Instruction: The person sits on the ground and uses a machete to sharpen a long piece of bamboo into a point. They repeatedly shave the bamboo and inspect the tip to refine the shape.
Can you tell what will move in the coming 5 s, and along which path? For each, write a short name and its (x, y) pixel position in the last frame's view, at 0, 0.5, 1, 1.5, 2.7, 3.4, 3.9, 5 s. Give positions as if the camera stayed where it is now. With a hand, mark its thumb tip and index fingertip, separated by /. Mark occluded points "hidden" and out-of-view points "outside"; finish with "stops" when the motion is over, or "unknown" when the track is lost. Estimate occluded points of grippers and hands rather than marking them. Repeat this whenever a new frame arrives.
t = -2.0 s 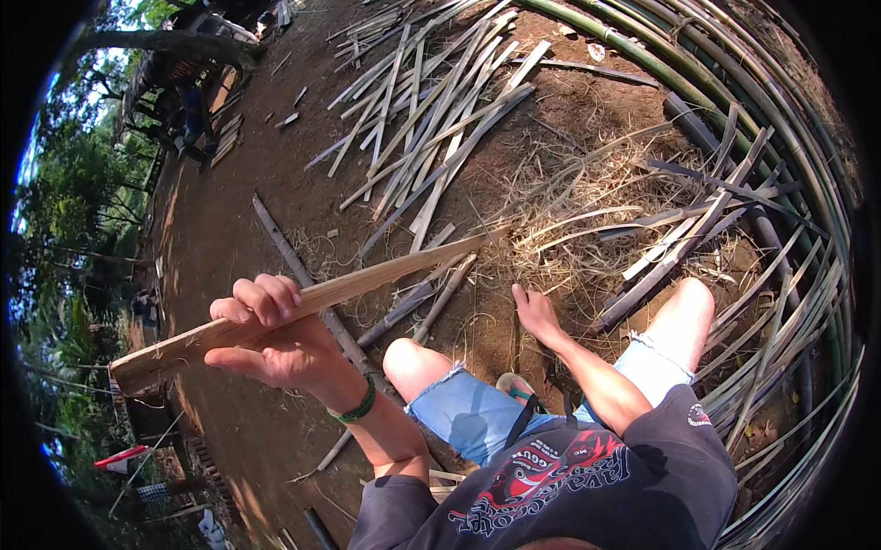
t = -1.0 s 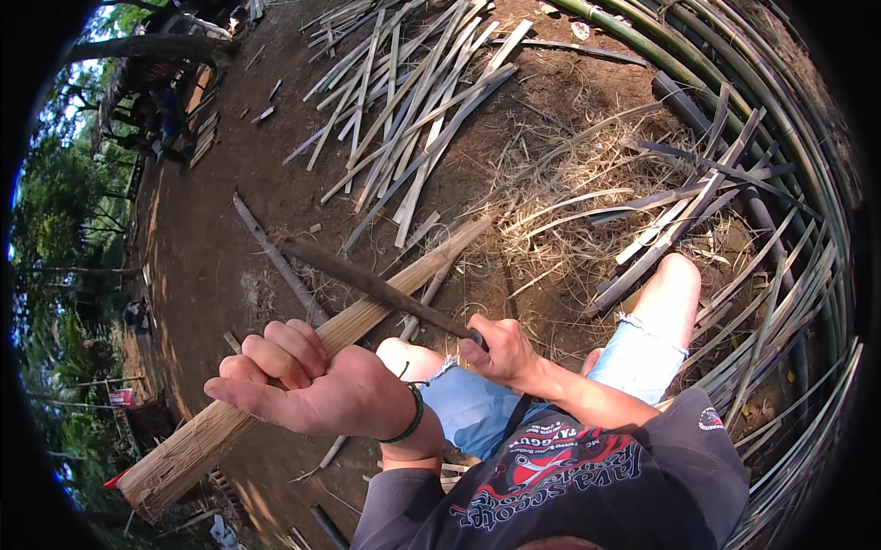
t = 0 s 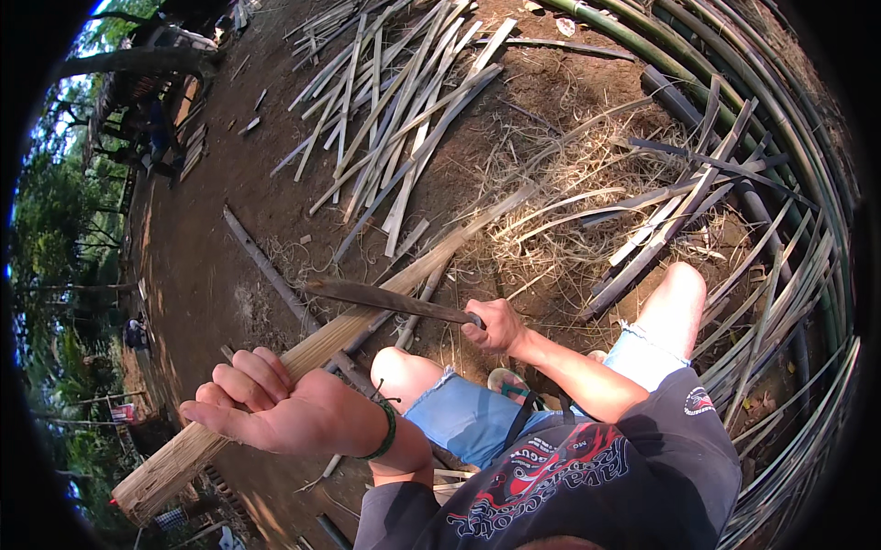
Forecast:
long flat bamboo slat: (344, 327) (346, 316) (349, 293) (350, 278) (340, 264) (316, 239) (298, 246) (297, 187)
machete with dark blade: (396, 301) (491, 245) (464, 251) (392, 270) (502, 243) (466, 256) (476, 245) (508, 258)
left hand: (182, 406)/(244, 414) (176, 393)/(234, 398) (177, 432)/(211, 364) (160, 417)/(198, 321) (144, 373)/(184, 285) (124, 244)/(154, 239) (127, 259)/(169, 255) (137, 172)/(178, 131)
right hand: (461, 323)/(474, 319) (504, 272)/(519, 290) (492, 284)/(503, 296) (450, 311)/(459, 315) (511, 265)/(522, 283) (478, 282)/(488, 297) (495, 280)/(503, 303) (524, 290)/(531, 315)

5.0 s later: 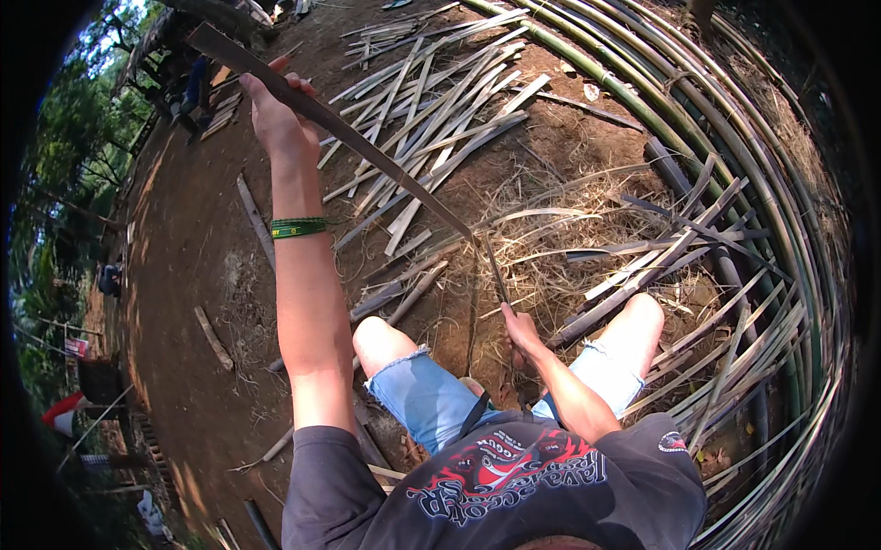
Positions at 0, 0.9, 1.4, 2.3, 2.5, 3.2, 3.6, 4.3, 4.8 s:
long flat bamboo slat: (361, 144) (369, 159) (368, 159) (365, 153) (360, 162) (363, 167) (356, 171) (368, 163) (366, 158)
machete with dark blade: (496, 275) (488, 265) (478, 262) (471, 273) (471, 267) (473, 275) (483, 257) (502, 269) (478, 261)
left hand: (241, 80)/(285, 66) (234, 85)/(271, 114) (230, 102)/(275, 123) (235, 90)/(281, 106) (225, 100)/(270, 120) (214, 117)/(264, 129) (203, 137)/(259, 142) (213, 132)/(280, 130) (238, 103)/(282, 97)
right hand: (505, 305)/(506, 331) (489, 283)/(485, 311) (490, 282)/(494, 307) (479, 301)/(479, 324) (475, 295)/(472, 319) (483, 299)/(484, 319) (493, 284)/(497, 305) (508, 287)/(518, 304) (468, 279)/(469, 301)

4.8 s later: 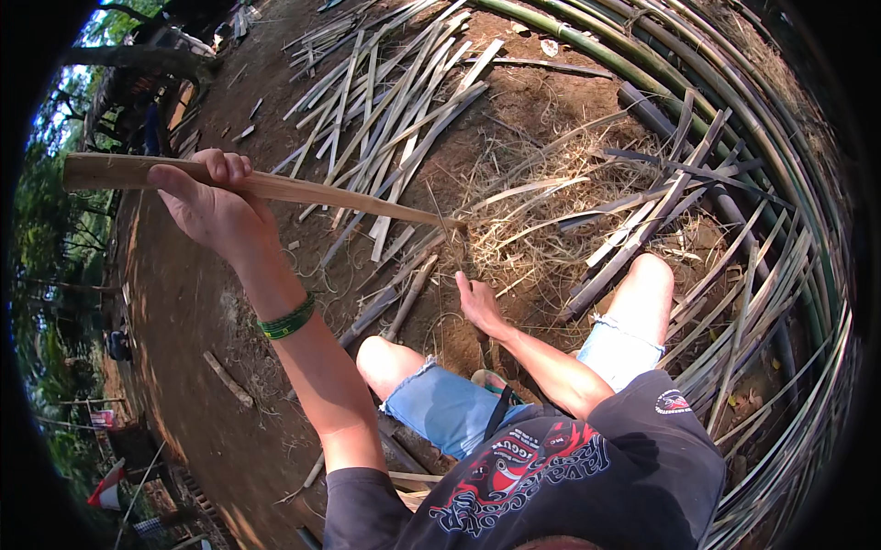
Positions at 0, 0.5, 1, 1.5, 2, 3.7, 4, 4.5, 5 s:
long flat bamboo slat: (303, 191) (306, 181) (302, 167) (306, 228) (297, 234) (306, 245) (288, 263) (277, 259) (256, 220)
machete with dark blade: (465, 253) (471, 247) (455, 234) (446, 204) (438, 197) (439, 201) (488, 266) (483, 246) (461, 251)
left hand: (149, 180)/(195, 154) (159, 153)/(194, 152) (173, 116)/(204, 132) (166, 204)/(196, 216) (171, 211)/(203, 234) (171, 224)/(216, 257) (162, 269)/(205, 273) (152, 277)/(182, 265) (148, 235)/(208, 211)
right hand: (459, 275)/(465, 296) (475, 271)/(482, 291) (466, 262)/(474, 290) (474, 244)/(483, 271) (468, 241)/(477, 265) (474, 261)/(480, 281) (505, 288)/(510, 309) (494, 271)/(502, 285) (480, 276)/(485, 294)

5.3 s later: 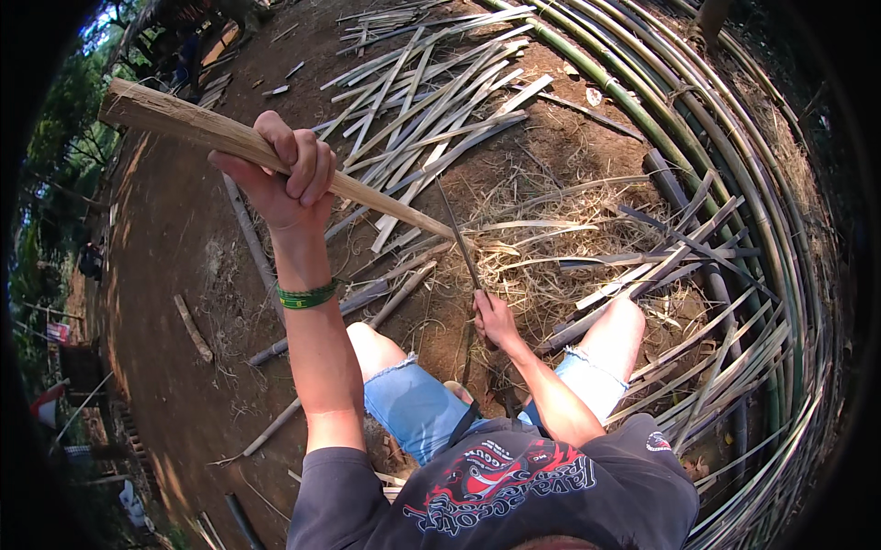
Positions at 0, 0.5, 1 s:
long flat bamboo slat: (335, 181) (293, 215) (320, 169)
machete with dark blade: (463, 250) (494, 267) (497, 277)
left hand: (209, 166)/(282, 157) (170, 195)/(195, 184) (221, 232)/(239, 214)
right hand: (480, 294)/(479, 311) (514, 288)/(515, 311) (514, 292)/(519, 314)

